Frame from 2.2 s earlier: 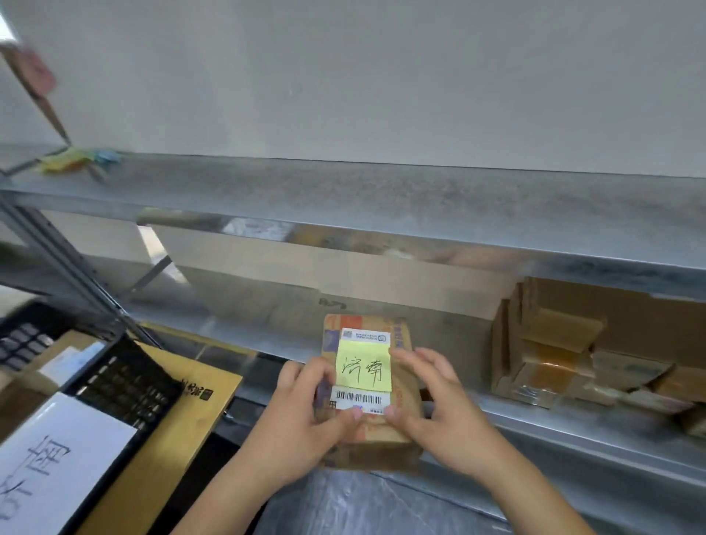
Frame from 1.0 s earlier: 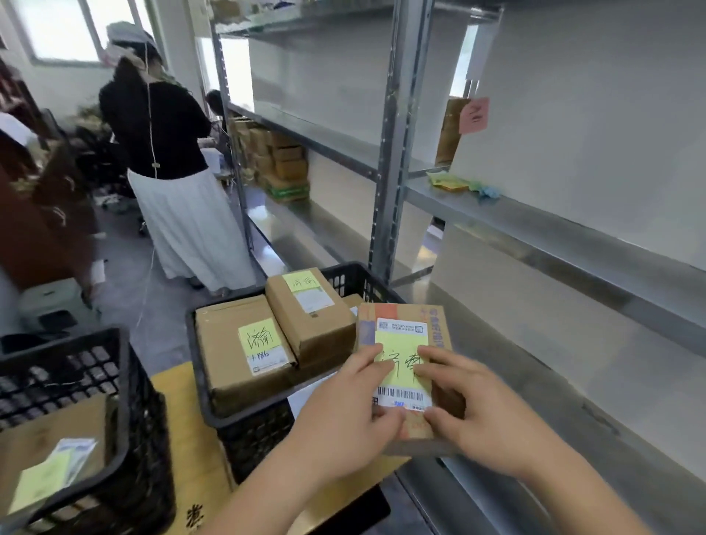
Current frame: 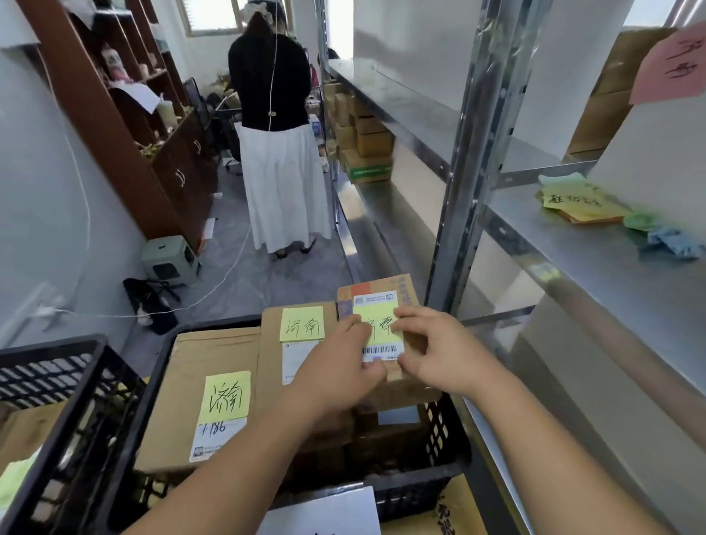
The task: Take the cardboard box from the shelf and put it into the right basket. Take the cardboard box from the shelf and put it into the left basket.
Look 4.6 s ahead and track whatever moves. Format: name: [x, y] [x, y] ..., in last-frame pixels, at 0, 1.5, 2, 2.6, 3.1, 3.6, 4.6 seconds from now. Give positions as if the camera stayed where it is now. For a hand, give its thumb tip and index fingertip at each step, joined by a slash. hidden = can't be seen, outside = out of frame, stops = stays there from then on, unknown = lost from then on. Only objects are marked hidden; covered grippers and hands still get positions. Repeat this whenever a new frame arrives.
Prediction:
cardboard box with red and blue print and yellow note: [381, 331] [377, 356] stops
left hand: [383, 358]/[373, 332] [400, 442]/[389, 382] outside unknown
right hand: [398, 357]/[390, 323] [423, 442]/[440, 381] outside unknown

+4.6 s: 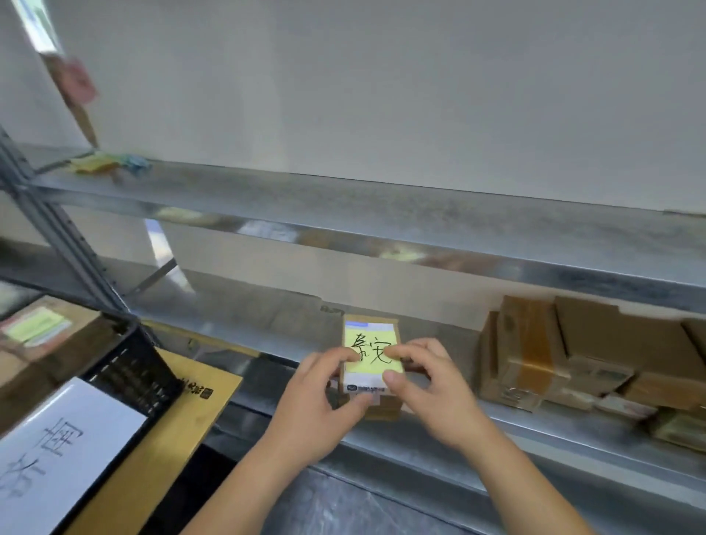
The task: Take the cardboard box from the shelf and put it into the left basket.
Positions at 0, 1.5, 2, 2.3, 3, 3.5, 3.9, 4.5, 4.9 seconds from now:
small cardboard box with yellow note: [371, 364] outside outside outside outside outside outside stops
left hand: [367, 396]/[362, 358] outside outside unknown
right hand: [382, 379]/[383, 356] outside outside outside outside outside outside [192, 458]/[197, 405] [354, 385]/[364, 346]

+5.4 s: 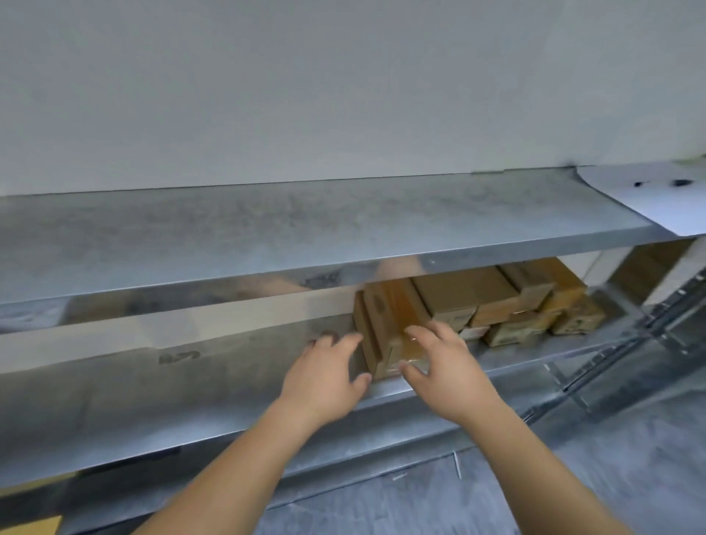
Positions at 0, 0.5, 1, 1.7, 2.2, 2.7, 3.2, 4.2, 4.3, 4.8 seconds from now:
cardboard box with orange tape and yellow note: [397, 318] [398, 325] [384, 380] [267, 465] outside hidden hidden hidden hidden hidden
left hand: [368, 373]/[359, 330] [409, 330]/[401, 331] [409, 409]/[372, 322] outside/[268, 487] outside unknown
right hand: [401, 361]/[408, 327] [418, 333]/[422, 327] [400, 377]/[408, 311] [318, 534]/[298, 422] outside unknown

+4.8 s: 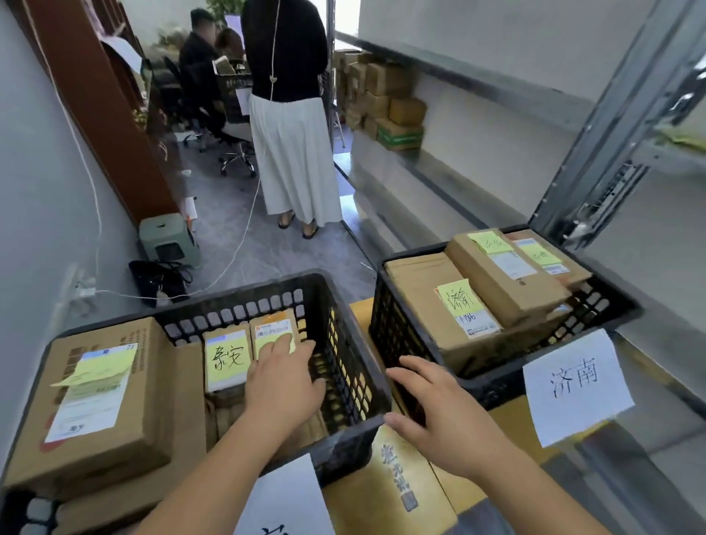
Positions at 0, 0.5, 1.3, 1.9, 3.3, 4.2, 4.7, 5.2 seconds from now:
cardboard box with blue note: outside outside outside outside outside outside outside [377, 520]
left hand: [323, 373]/[313, 335] [644, 446]/[607, 371] outside outside outside outside outside outside
right hand: [384, 411]/[385, 359] outside/[704, 438] outside outside outside outside outside outside/[432, 530]

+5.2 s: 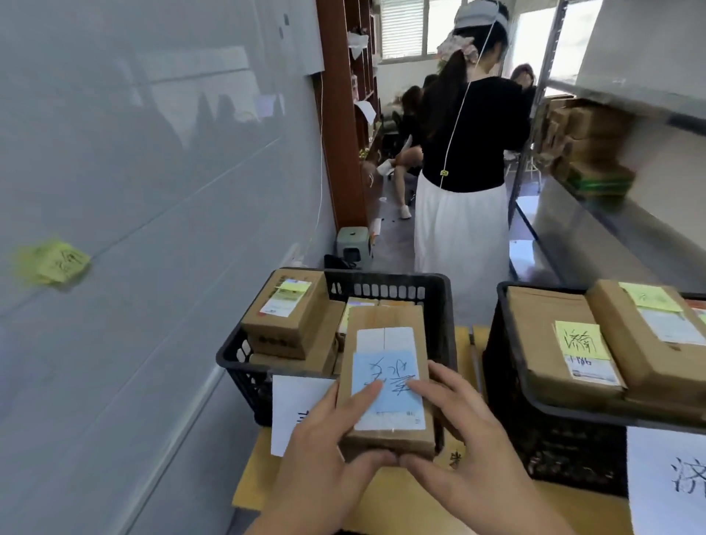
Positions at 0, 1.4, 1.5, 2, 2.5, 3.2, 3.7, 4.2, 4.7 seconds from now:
small cardboard box with yellow note: [355, 313] [357, 312] [357, 310] [391, 300] [395, 312] stops
cardboard box with blue note: [386, 378] [286, 281] [288, 282] [327, 293] [356, 316] [359, 325] stops
left hand: [391, 456]/[387, 384] [275, 322]/[276, 275] [276, 322]/[277, 275] [317, 325]/[319, 286] [346, 336]/[346, 310] [344, 342]/[346, 326] [362, 336]/[359, 298] [442, 356]/[446, 302] outside
right hand: [400, 468]/[409, 385] [352, 333]/[338, 301] [353, 331]/[340, 302] [383, 317]/[380, 290] [388, 331]/[388, 313] [385, 334]/[388, 305] [381, 325]/[393, 294] [446, 364]/[471, 322] outside

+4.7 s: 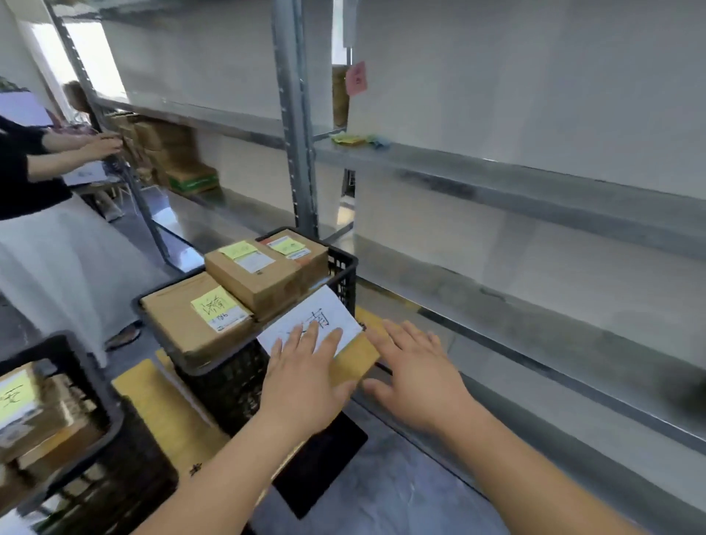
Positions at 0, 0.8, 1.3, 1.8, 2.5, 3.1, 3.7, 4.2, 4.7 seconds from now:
cardboard box with barcode label and yellow note: hidden outside outside outside outside [534, 347] [317, 377] [146, 415] outside
left hand: [358, 374]/[338, 320] [630, 363]/[627, 315] outside outside outside [538, 380]/[512, 319] [333, 434]/[312, 378] [187, 449]/[131, 399] [60, 473]/outside
right hand: [362, 375]/[366, 325] [642, 362]/[666, 330] outside outside outside [549, 373]/[571, 303] [356, 428]/[329, 382] [204, 455]/[156, 414] [73, 464]/[13, 422]

